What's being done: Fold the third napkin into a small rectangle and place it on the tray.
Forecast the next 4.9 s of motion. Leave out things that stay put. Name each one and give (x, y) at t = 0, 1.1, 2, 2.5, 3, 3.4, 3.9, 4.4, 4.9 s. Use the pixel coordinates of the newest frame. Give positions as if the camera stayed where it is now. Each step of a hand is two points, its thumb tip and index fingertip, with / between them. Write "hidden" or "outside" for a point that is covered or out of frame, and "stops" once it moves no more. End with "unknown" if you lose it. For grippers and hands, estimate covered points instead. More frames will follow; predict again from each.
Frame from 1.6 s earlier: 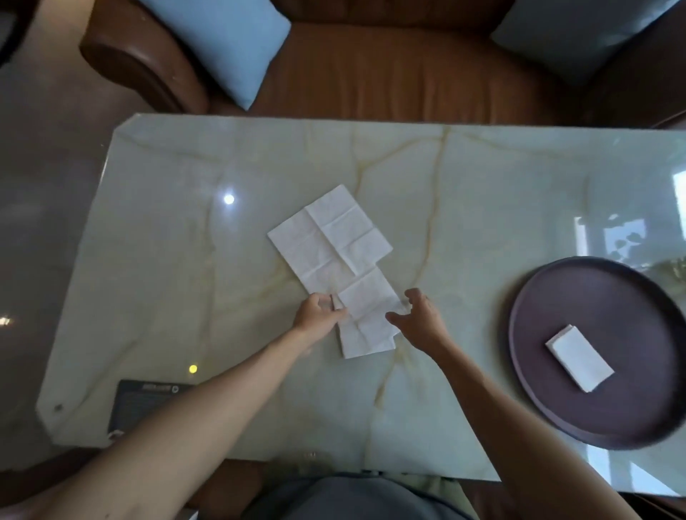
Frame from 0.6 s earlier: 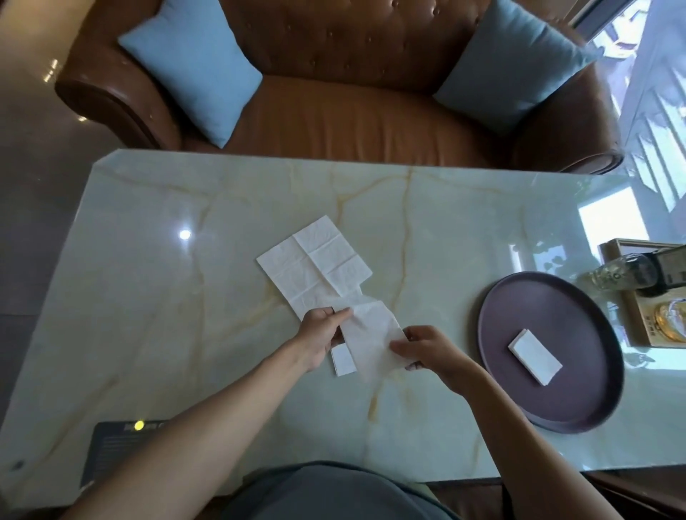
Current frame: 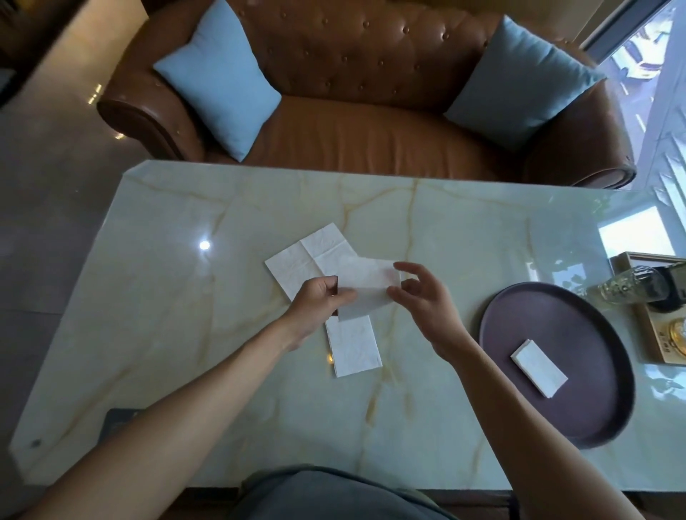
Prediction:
white paper napkin: (367, 286) (368, 304) (365, 293) (368, 295) (375, 295) (371, 294) (376, 306) (469, 341) (544, 359)
left hand: (355, 293)/(360, 288) (356, 280)/(358, 284) (351, 279)/(348, 272) (350, 281)/(367, 287) (360, 285)/(358, 298) (349, 273)/(350, 292) (353, 278)/(350, 294) (468, 308)/(455, 321) (528, 342)/(526, 346)
right hand: (390, 290)/(393, 269) (396, 282)/(390, 285) (391, 291)/(389, 295) (399, 280)/(404, 283) (391, 291)/(390, 298) (380, 282)/(372, 296) (404, 295)/(398, 311) (484, 343)/(457, 347) (556, 373)/(565, 385)

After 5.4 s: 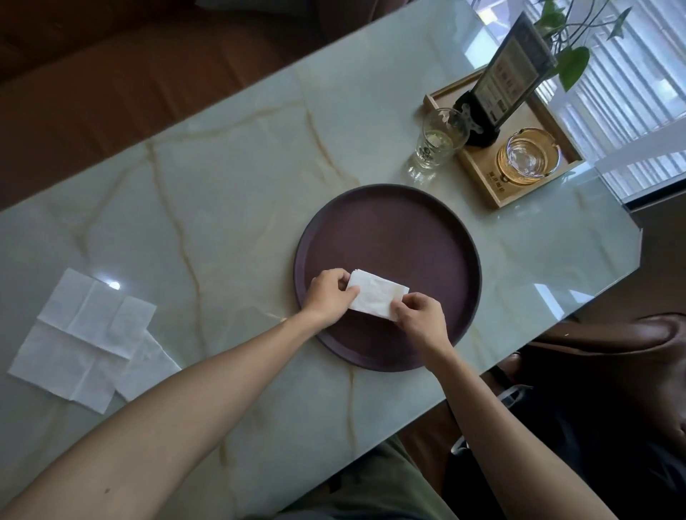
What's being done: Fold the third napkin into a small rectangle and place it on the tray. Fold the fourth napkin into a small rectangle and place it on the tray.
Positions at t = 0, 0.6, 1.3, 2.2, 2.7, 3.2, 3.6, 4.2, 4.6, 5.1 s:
white paper napkin: (83, 339) (83, 339) (83, 339) (83, 339) (93, 333) (62, 348) (37, 362) (43, 393) (40, 418) (28, 444)
left hand: (355, 287)/(352, 289) (361, 283)/(352, 282) (308, 279)/(305, 280) (47, 390)/(40, 386) (41, 333)/(25, 319) (6, 345)/outside outside outside outside outside
right hand: (397, 304)/(396, 313) (400, 305)/(403, 308) (375, 273)/(378, 281) (90, 366)/(114, 333) (105, 357)/(124, 362) (96, 354)/(94, 355) (69, 359)/(66, 355) (50, 392)/(48, 377) (32, 404)/(30, 414) (4, 418)/(12, 403)

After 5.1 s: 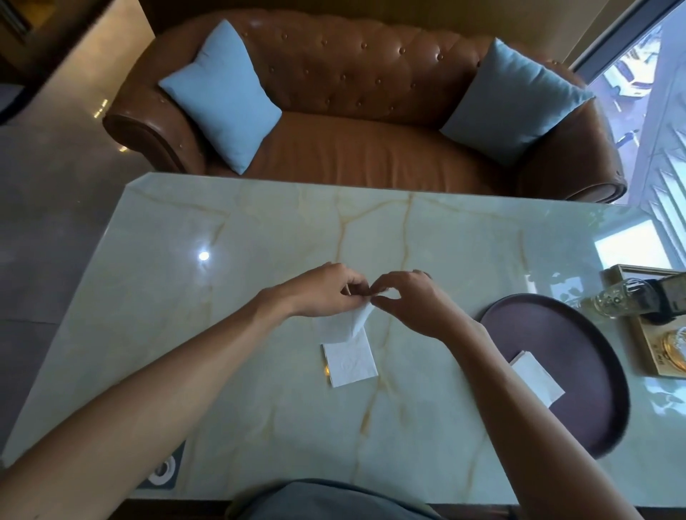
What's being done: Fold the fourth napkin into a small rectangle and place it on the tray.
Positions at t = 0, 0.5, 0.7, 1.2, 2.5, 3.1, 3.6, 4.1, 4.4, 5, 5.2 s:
white paper napkin: (348, 319) (356, 308) (351, 291) (357, 292) (364, 289) (353, 288) (363, 301) (371, 300) (380, 305) (449, 346) (493, 362)
left hand: (368, 294)/(367, 299) (336, 286)/(338, 290) (340, 278)/(342, 281) (341, 284)/(343, 276) (343, 268)/(343, 276) (338, 288)/(344, 282) (353, 286)/(361, 295) (354, 278)/(348, 300) (357, 280)/(352, 295) (448, 318)/(437, 330) (487, 342)/(471, 348)
right hand: (374, 296)/(370, 291) (402, 288)/(402, 297) (406, 286)/(405, 291) (381, 276)/(376, 280) (397, 276)/(394, 269) (382, 286)/(374, 287) (376, 296)/(373, 306) (389, 282)/(397, 309) (416, 298)/(408, 313) (474, 348)/(461, 363) (524, 364)/(513, 381)

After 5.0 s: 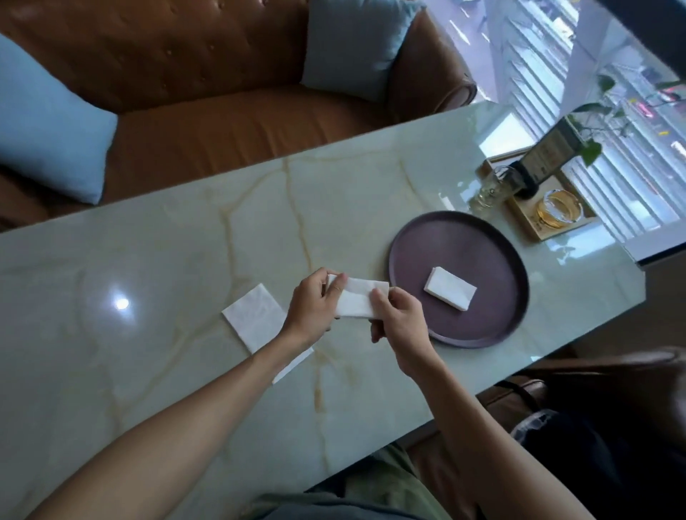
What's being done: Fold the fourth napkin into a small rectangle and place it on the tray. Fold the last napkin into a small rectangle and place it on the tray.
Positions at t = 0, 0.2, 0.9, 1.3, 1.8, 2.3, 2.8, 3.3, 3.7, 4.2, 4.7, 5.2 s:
white paper napkin: (358, 298) (404, 293) (453, 292) (452, 289) (449, 292) (455, 288) stops
white paper napkin: (258, 321) (258, 321) (258, 321) (258, 321) (258, 321) (258, 321) (258, 321) (245, 331) (217, 297) (216, 291) (216, 301) (204, 294)
left hand: (344, 273)/(340, 288) (391, 279)/(381, 289) (443, 271)/(441, 274) (440, 270)/(436, 273) (435, 270)/(427, 274) (330, 286)/(329, 289) (253, 338)/(237, 345) (249, 338)/(243, 344) (221, 292)/(218, 290) (219, 289)/(216, 277) (222, 284)/(228, 290) (194, 270)/(202, 274)
right hand: (378, 290)/(372, 309) (428, 284)/(424, 303) (480, 298)/(472, 304) (473, 290)/(471, 297) (478, 294)/(480, 300) (394, 265)/(399, 269) (283, 327)/(298, 316) (271, 324)/(276, 328) (256, 286)/(256, 282) (258, 278)/(249, 267) (252, 274)/(252, 280) (253, 290)/(254, 295)

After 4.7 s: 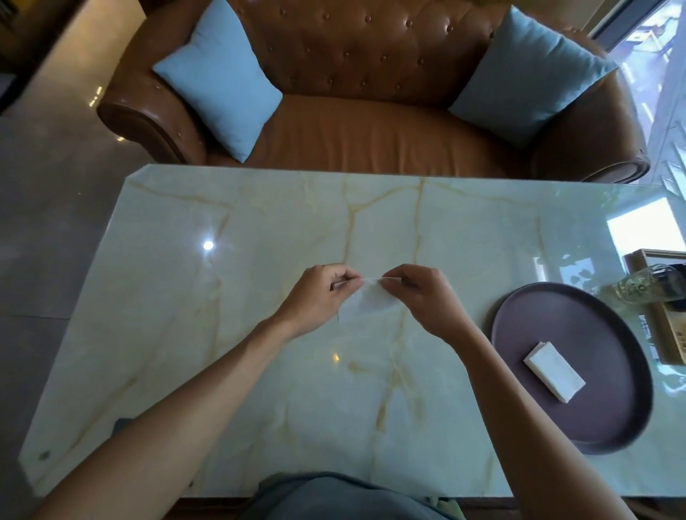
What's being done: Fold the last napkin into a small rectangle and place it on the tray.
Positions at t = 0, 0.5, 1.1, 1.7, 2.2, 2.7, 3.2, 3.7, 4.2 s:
white paper napkin: (369, 298) (366, 287) (362, 294) (415, 314) (506, 342) (571, 370) (570, 371) (563, 371) (553, 371)
left hand: (360, 280)/(360, 287) (345, 259)/(350, 266) (352, 290)/(360, 284) (408, 294)/(410, 304) (489, 326)/(490, 330) (555, 355)/(552, 346) (555, 350)/(558, 347) (546, 376)/(563, 345) (525, 361)/(545, 353)
right hand: (387, 281)/(383, 286) (386, 297)/(379, 300) (392, 279)/(393, 278) (438, 310)/(435, 315) (543, 343)/(534, 352) (588, 384)/(576, 383) (579, 393)/(577, 395) (549, 392)/(577, 369) (553, 395)/(564, 372)

